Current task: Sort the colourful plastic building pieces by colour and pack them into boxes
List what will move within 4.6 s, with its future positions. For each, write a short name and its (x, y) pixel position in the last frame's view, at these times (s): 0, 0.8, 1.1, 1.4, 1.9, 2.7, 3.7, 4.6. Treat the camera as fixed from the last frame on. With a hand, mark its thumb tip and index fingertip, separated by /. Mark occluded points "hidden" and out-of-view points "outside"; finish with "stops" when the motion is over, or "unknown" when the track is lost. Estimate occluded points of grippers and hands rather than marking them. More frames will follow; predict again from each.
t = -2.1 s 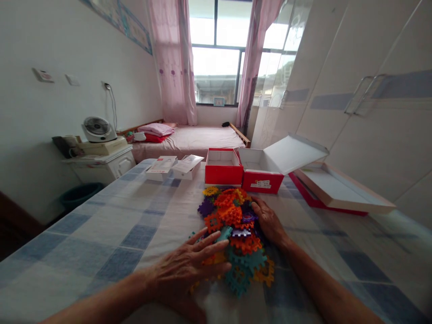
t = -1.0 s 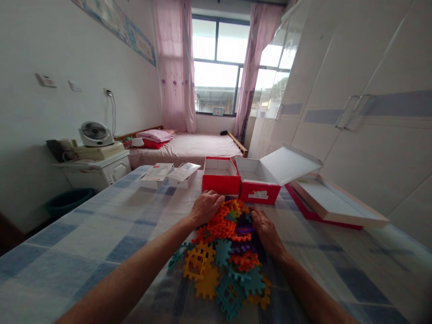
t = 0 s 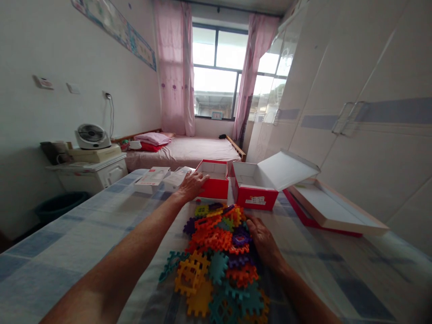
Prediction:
bunch of yellow building pieces: (257, 309) (257, 309) (257, 309) (257, 309) (247, 292) outside (236, 288) (237, 291)
yellow window building piece: (192, 273) (192, 273) (192, 273) (192, 273) hidden hidden (213, 276) (200, 275)
left hand: (204, 189)/(210, 179) (227, 206)/(230, 209) (251, 221)/(251, 226) outside/(276, 299) (235, 256)/(243, 245) (219, 268)/(213, 231) outside/(221, 288) (177, 196)/(183, 198)
right hand: (249, 220)/(243, 215) (250, 216)/(247, 210) (256, 215)/(251, 207) (256, 215)/(248, 209) (252, 218)/(242, 215) (257, 216)/(246, 214) stops

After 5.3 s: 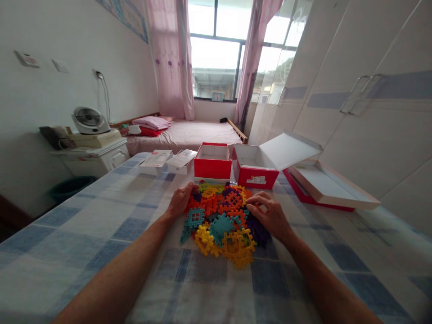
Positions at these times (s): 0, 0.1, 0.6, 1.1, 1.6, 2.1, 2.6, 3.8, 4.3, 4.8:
bunch of orange building pieces: (232, 203) (232, 203) (232, 203) (234, 205) (232, 207) (242, 199) (238, 201) (218, 200) (209, 206) (229, 190)
right hand: (249, 205)/(246, 205) (246, 209)/(243, 208) (246, 208)/(241, 205) (244, 217)/(246, 217) (234, 216)/(228, 204) (246, 201)/(243, 197) (241, 205)/(239, 197) (221, 198)/(221, 200) (214, 207)/(213, 204) (229, 194)/(228, 190)

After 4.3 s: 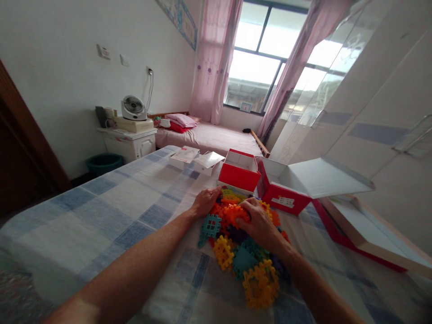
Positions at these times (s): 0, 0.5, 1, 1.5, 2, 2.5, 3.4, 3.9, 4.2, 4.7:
bunch of orange building pieces: (236, 215) (262, 204) (279, 211) (339, 246) (337, 254) stops
bunch of orange building pieces: hidden hidden hidden hidden (230, 214) (230, 214) (228, 214) (229, 210) (232, 202) (227, 223)
right hand: (239, 218)/(238, 214) (260, 208)/(258, 204) (275, 211)/(272, 204) (334, 241)/(331, 237) (270, 220)/(265, 210) (245, 223)/(245, 218) (229, 213)/(232, 214) (231, 210)/(228, 203) (240, 201)/(232, 191) (226, 222)/(225, 213)

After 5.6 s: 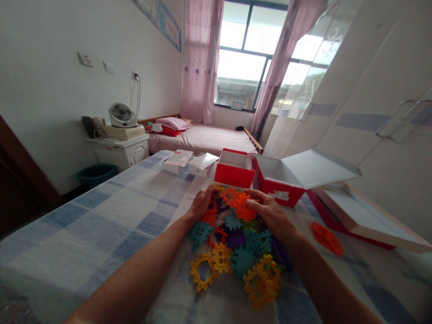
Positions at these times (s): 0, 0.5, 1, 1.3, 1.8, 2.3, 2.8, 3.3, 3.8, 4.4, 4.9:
bunch of orange building pieces: (242, 206) (320, 232) (314, 232) (314, 232) (314, 232) (314, 232) (314, 232) hidden hidden hidden hidden
bunch of orange building pieces: (210, 214) (210, 214) (210, 214) (210, 214) (223, 210) (212, 221) (214, 218) (262, 205) (309, 225) hidden hidden
orange building piece with round hole: (285, 235) (285, 235) (285, 235) (285, 235) (285, 235) (285, 235) (285, 235) (285, 235) (285, 235) (300, 230) hidden
right hand: (247, 201)/(243, 193) (325, 224)/(324, 220) (265, 212)/(258, 203) (217, 216)/(210, 203) (225, 220)/(220, 202) (214, 236)/(213, 218) (217, 228)/(213, 216) (265, 207)/(264, 196) (313, 220)/(313, 208) (291, 218)/(282, 213) (265, 211)/(267, 209)

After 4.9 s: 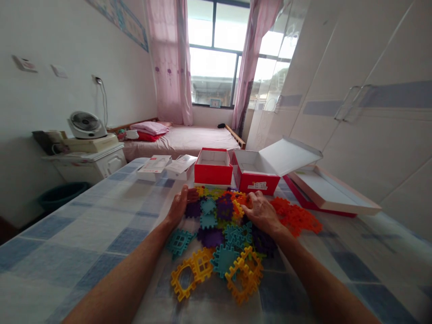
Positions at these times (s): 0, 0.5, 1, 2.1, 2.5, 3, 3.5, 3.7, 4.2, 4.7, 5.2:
orange building piece: (243, 202) (284, 195) hidden hidden hidden hidden hidden hidden hidden hidden hidden
small bunch of orange building pieces: hidden hidden hidden hidden (247, 197) (227, 199) (228, 194) (241, 188) (289, 202) hidden hidden
right hand: (245, 204)/(247, 202) (287, 193)/(285, 190) (286, 194)/(282, 189) (242, 198)/(239, 193) (247, 193)/(244, 191) (225, 200)/(224, 198) (229, 189)/(228, 189) (246, 182)/(242, 183) (293, 195)/(293, 192) (238, 195)/(234, 188) (235, 205)/(230, 200)

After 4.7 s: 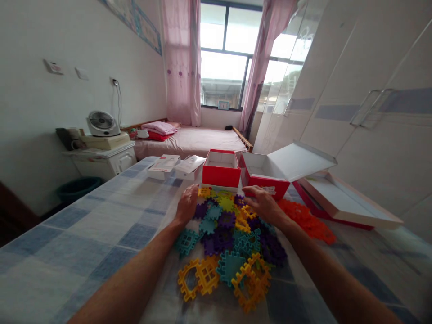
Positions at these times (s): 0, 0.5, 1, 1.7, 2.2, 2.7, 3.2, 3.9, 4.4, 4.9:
bunch of yellow building pieces: (252, 282) (252, 282) (235, 267) (248, 249) (247, 250) (251, 295) (253, 292) (268, 275) (310, 253) (377, 250)
solid teal building piece: (231, 267) (231, 267) (223, 260) (214, 236) stops
left hand: (198, 188)/(203, 188) (197, 189)/(203, 197) stops
right hand: (246, 198)/(242, 191) (243, 208)/(237, 203) (237, 282)/(229, 253) (260, 225)/(252, 222) (250, 239)/(247, 237) (263, 286)/(258, 284) (264, 294)/(259, 281) (268, 268)/(259, 259) (314, 248)/(302, 241) (386, 244)/(385, 244)

